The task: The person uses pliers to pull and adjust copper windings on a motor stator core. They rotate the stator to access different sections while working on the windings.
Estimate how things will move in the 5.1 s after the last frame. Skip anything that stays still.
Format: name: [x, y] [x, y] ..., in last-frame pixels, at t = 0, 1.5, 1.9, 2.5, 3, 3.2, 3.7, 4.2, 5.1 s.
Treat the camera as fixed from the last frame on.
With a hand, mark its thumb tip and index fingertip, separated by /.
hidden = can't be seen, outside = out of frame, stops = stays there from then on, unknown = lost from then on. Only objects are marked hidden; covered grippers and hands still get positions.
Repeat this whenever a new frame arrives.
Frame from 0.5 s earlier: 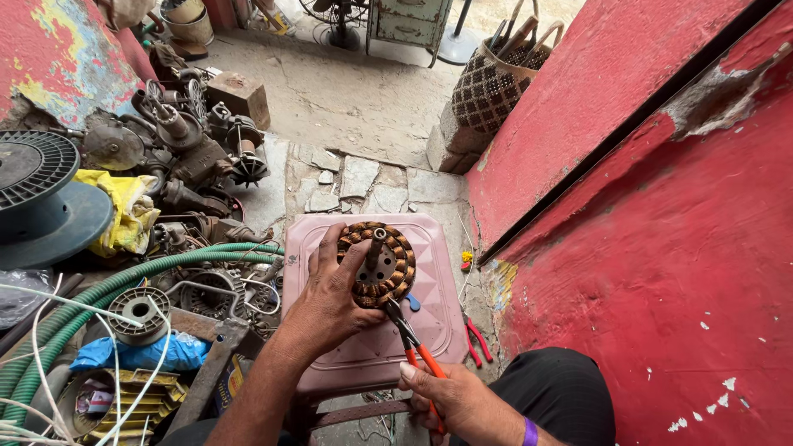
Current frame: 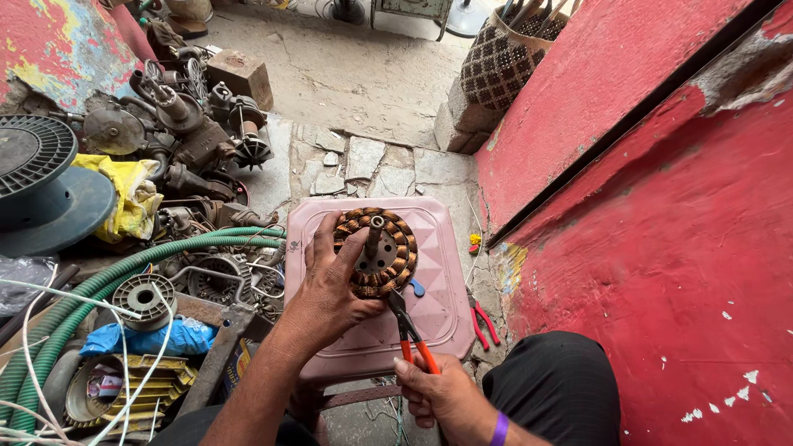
motor stator with copper windings: [375, 253] [374, 264] [375, 268] [374, 269] [372, 271] [373, 272] [370, 270] [372, 271] [382, 272]
orange-handled pliers: [413, 346] [423, 353] [430, 354] [425, 357] [420, 358] [428, 359] [444, 368] [434, 357] [439, 350]
left hand: [388, 312]/[370, 229] [388, 319]/[373, 243] [387, 328]/[381, 255] [391, 329]/[379, 255] [390, 328]/[380, 258] [390, 327]/[378, 258] [388, 323]/[372, 256] [393, 323]/[375, 257] [397, 326]/[389, 262]
right hand: [398, 361]/[407, 379] [424, 370]/[413, 392] [423, 377]/[426, 397] [402, 389]/[424, 402] [399, 395]/[433, 402] [416, 383]/[433, 406] [447, 385]/[464, 409] [431, 362]/[430, 398] [434, 362]/[461, 395]

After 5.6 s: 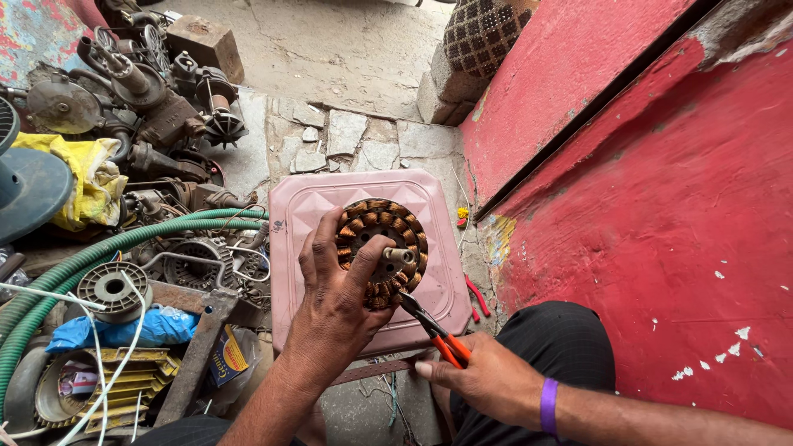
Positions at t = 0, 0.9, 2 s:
motor stator with copper windings: [382, 251] [383, 251] [376, 235]
orange-handled pliers: [437, 334] [450, 339] [445, 369]
left hand: [395, 309]/[389, 240] [400, 303]/[389, 240] [396, 297]/[377, 214]
right hand: [418, 370]/[451, 385] [448, 369]/[467, 388] [440, 400]/[439, 415]

